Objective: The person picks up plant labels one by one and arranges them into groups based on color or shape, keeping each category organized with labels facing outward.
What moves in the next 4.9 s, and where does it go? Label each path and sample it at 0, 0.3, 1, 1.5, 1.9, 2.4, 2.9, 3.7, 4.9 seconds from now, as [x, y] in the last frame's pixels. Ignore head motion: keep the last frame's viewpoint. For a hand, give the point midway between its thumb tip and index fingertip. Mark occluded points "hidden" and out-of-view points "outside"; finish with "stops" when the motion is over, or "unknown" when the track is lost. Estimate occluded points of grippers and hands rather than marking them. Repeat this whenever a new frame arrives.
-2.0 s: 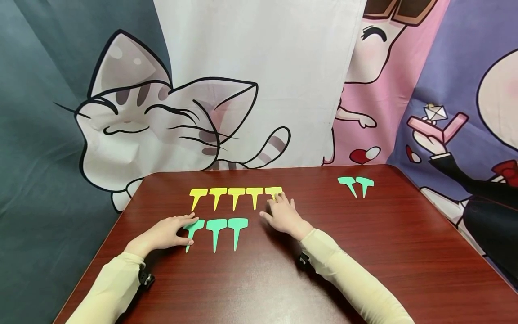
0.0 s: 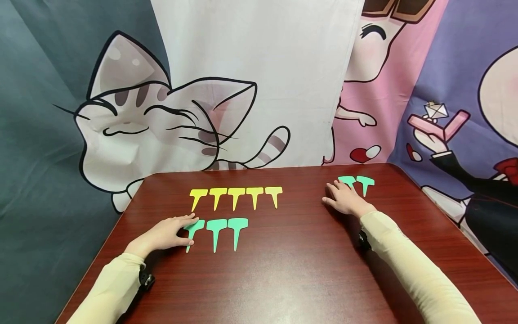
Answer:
right hand: [326, 191] [332, 190] [349, 186] [353, 187] [355, 187] [356, 188] [358, 191] stops

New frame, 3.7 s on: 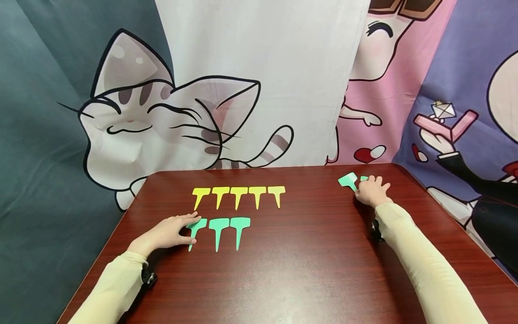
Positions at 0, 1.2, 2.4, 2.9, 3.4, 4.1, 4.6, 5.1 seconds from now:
green T-shaped plant label: [350, 183] [348, 181] [349, 183] [348, 183] [341, 184] [328, 187] [319, 189] [312, 192]
right hand: [362, 194] [359, 194] [355, 194] [353, 195] [346, 196] [332, 199] [324, 202] [317, 206]

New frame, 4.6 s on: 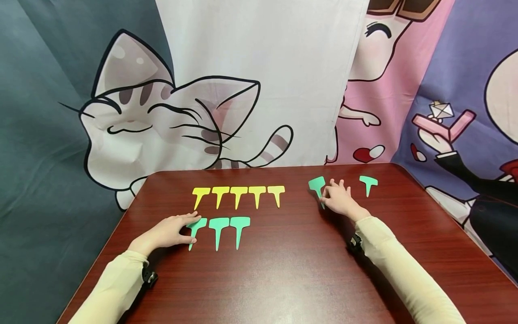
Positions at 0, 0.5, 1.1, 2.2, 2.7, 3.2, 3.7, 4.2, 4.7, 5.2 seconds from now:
green T-shaped plant label: [318, 188] [312, 191] [301, 200] [279, 215] [271, 218] [267, 222] [265, 222] [262, 222] stops
right hand: [323, 201] [316, 206] [306, 214] [286, 229] [278, 234] [275, 236] [273, 234] [269, 234] [268, 235] [266, 230]

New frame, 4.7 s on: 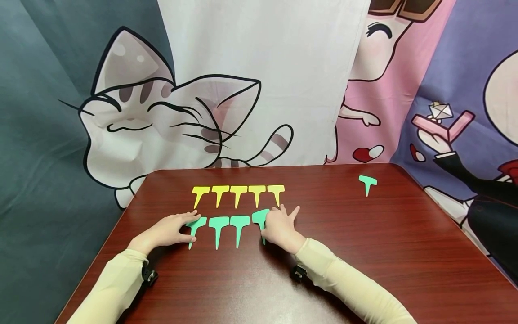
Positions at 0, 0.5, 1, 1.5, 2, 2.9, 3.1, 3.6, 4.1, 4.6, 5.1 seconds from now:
right hand: [268, 234] [266, 229] [278, 213] [291, 203] [306, 202] [336, 193] [342, 193] [356, 192] [367, 192] [372, 191] [373, 190]

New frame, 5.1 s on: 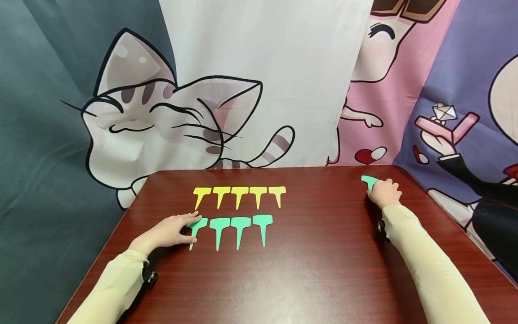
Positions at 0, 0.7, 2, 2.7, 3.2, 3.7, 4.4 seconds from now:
green T-shaped plant label: [370, 183] [365, 182] [360, 182] [363, 184] [363, 183] [361, 182] [358, 182]
right hand: [375, 192] [377, 192] [372, 196] [374, 196] [369, 190] [370, 191] [363, 193]

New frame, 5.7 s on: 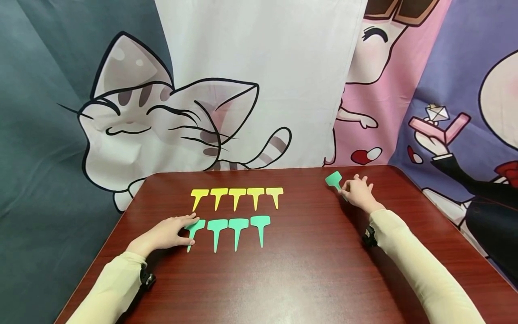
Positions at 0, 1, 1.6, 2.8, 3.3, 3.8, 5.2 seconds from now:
green T-shaped plant label: [336, 183] [318, 191] [308, 198] [286, 220] [284, 220] [283, 221] [281, 224]
right hand: [343, 194] [323, 201] [313, 210] [292, 231] [289, 233] [288, 233] [283, 233]

